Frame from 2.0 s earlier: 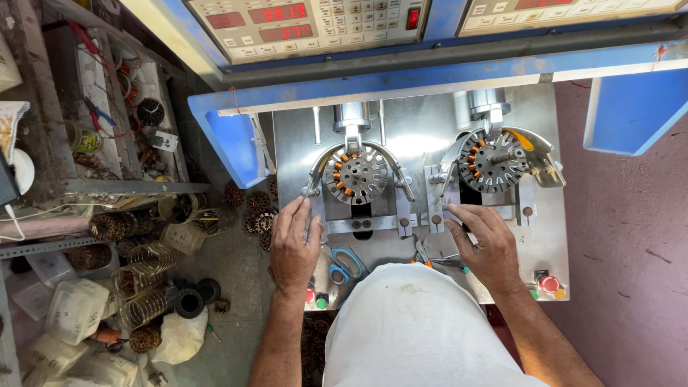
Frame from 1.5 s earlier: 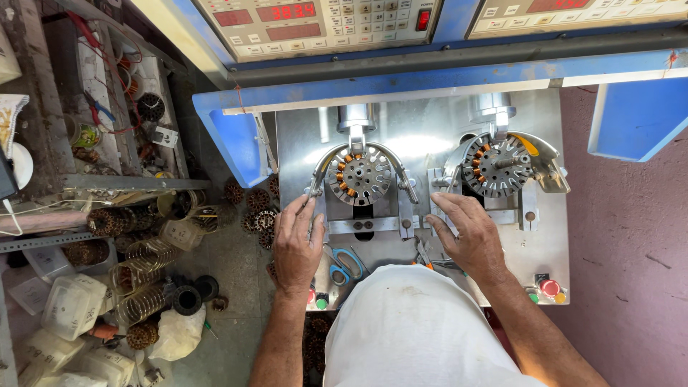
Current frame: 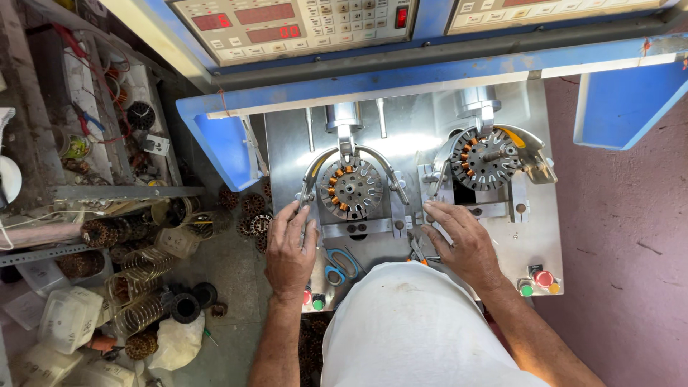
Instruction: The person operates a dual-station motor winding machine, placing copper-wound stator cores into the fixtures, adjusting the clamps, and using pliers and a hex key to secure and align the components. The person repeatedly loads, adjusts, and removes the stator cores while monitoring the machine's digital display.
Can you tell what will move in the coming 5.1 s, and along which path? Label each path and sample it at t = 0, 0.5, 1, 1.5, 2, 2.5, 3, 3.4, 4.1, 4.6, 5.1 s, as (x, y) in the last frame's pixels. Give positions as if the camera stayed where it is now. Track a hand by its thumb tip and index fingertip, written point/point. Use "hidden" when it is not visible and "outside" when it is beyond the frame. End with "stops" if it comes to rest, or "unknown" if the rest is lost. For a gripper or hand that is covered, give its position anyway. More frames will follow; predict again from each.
copper-wound stator core: (350, 188) (350, 188) (350, 188) (350, 188) (350, 188) (350, 188) (350, 188) (334, 166) (341, 168) (351, 176) (351, 176)
left hand: (313, 223)/(306, 208) (311, 225)/(304, 210) (308, 269)/(300, 259) (304, 299)/(301, 269) (304, 299)/(301, 268) (301, 297)/(288, 272) (318, 136)/(301, 122) (353, 106)/(355, 106) (348, 103)/(348, 101) (304, 290)/(287, 292) (322, 295)/(312, 292)
right hand: (425, 230)/(425, 205) (411, 230)/(413, 203) (409, 231)/(410, 203) (408, 230)/(409, 204) (406, 232)/(407, 204) (404, 229)/(406, 201) (391, 182)/(362, 188) (383, 175)/(333, 176) (379, 172)/(337, 177) (386, 217)/(369, 228) (411, 253)/(396, 252)

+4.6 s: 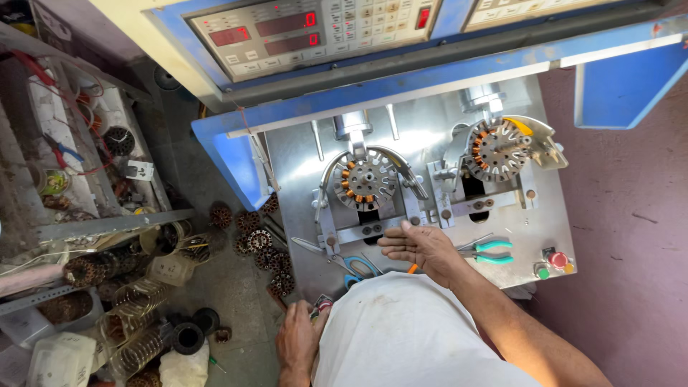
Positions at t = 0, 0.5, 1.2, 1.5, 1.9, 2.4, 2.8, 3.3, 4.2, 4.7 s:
left hand: (328, 304)/(310, 309) (345, 307)/(334, 305) (342, 327)/(323, 303) (343, 323)/(319, 298) (341, 320)/(320, 292) (355, 308)/(336, 282) (366, 291)/(352, 274) (367, 274)/(360, 266) (372, 269)/(364, 264) (372, 268)/(366, 262)
right hand: (407, 221)/(388, 234) (437, 254)/(419, 254) (461, 257)/(443, 254) (455, 252)/(438, 250) (453, 253)/(437, 247) (469, 254)/(458, 245) (495, 250)/(488, 241) (455, 245)/(448, 232) (449, 249)/(444, 232) (444, 247)/(441, 229)

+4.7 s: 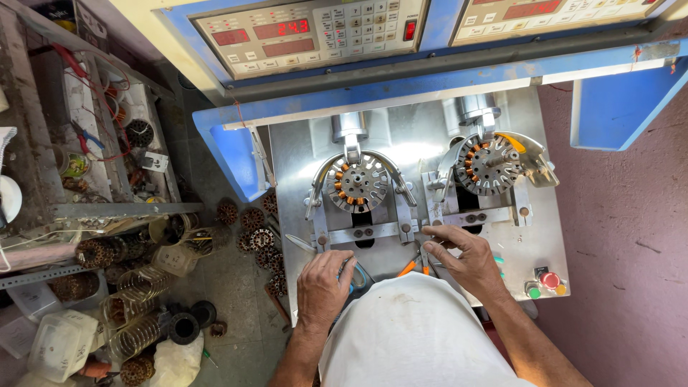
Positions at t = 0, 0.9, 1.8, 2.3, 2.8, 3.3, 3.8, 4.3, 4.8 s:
left hand: (354, 262)/(349, 256) (353, 261)/(348, 255) (347, 260)/(350, 252) (361, 260)/(358, 251) (380, 263)/(378, 255) (387, 266)/(385, 258) (433, 246)/(432, 234) (452, 222)/(453, 200) (451, 221)/(452, 206)
right hand: (426, 247)/(425, 230) (422, 246)/(422, 228) (423, 247)/(420, 230) (458, 251)/(457, 239) (534, 273)/(545, 264) (537, 276)/(544, 274) (537, 280)/(544, 276) (541, 218)/(549, 207) (525, 255)/(559, 232)

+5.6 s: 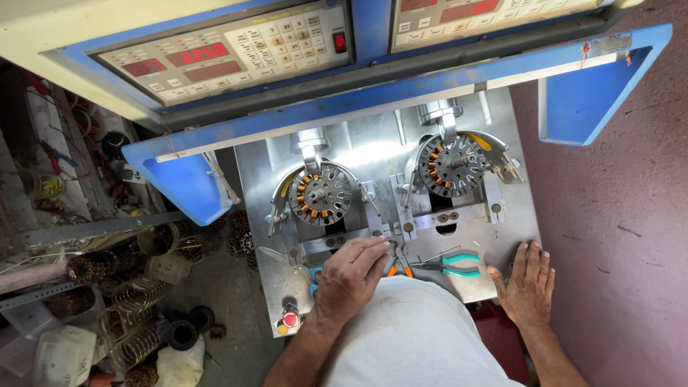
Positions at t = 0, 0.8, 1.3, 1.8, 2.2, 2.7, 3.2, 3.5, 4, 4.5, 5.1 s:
left hand: (386, 259)/(386, 246) (336, 277)/(334, 265) (333, 278)/(330, 266) (329, 280)/(327, 267) (308, 260)/(298, 244) (304, 267)/(296, 252) (302, 263)/(295, 249) (300, 261)/(293, 250) stops
right hand: (490, 270)/(523, 245) (454, 268)/(470, 247) (388, 263)/(387, 241) (368, 263)/(364, 237) (369, 260)/(368, 231) (370, 257)/(370, 228) (371, 253)/(371, 226) stops

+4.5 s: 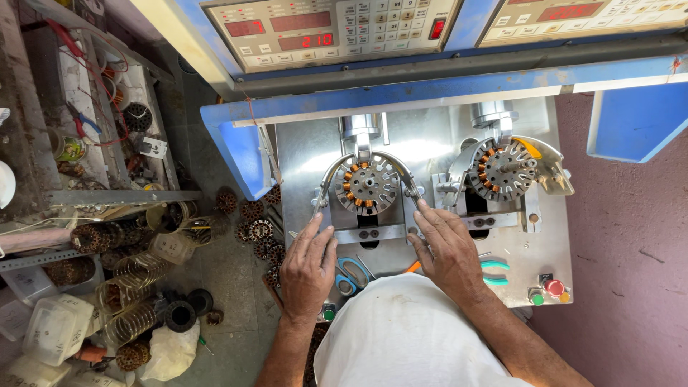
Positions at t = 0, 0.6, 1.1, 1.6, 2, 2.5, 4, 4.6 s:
left hand: (335, 242)/(331, 229) (335, 245)/(329, 232) (334, 246)/(329, 233) (334, 247)/(329, 234) (336, 245)/(331, 233) (331, 253)/(319, 239) (324, 291)/(298, 275) (329, 292)/(298, 276)
right hand: (411, 239)/(415, 212) (413, 239)/(419, 213) (415, 239)/(421, 215) (414, 239)/(420, 215) (413, 242)/(419, 214) (411, 243)/(416, 215) (392, 202)/(391, 177) (398, 205)/(400, 175)

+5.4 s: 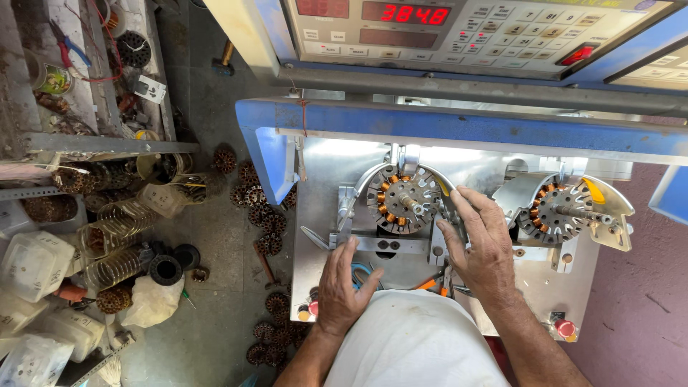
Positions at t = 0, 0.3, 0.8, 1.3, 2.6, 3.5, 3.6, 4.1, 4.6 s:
copper-wound stator core: (403, 199) (403, 199) (413, 196) (420, 221) stops
left hand: (383, 274)/(350, 239) (417, 250)/(358, 200) (426, 234)/(370, 184) (390, 255)/(360, 215) (330, 318)/(313, 292) (326, 312)/(306, 289) (326, 312)/(306, 290) (327, 312)/(308, 291) (328, 314)/(312, 290)

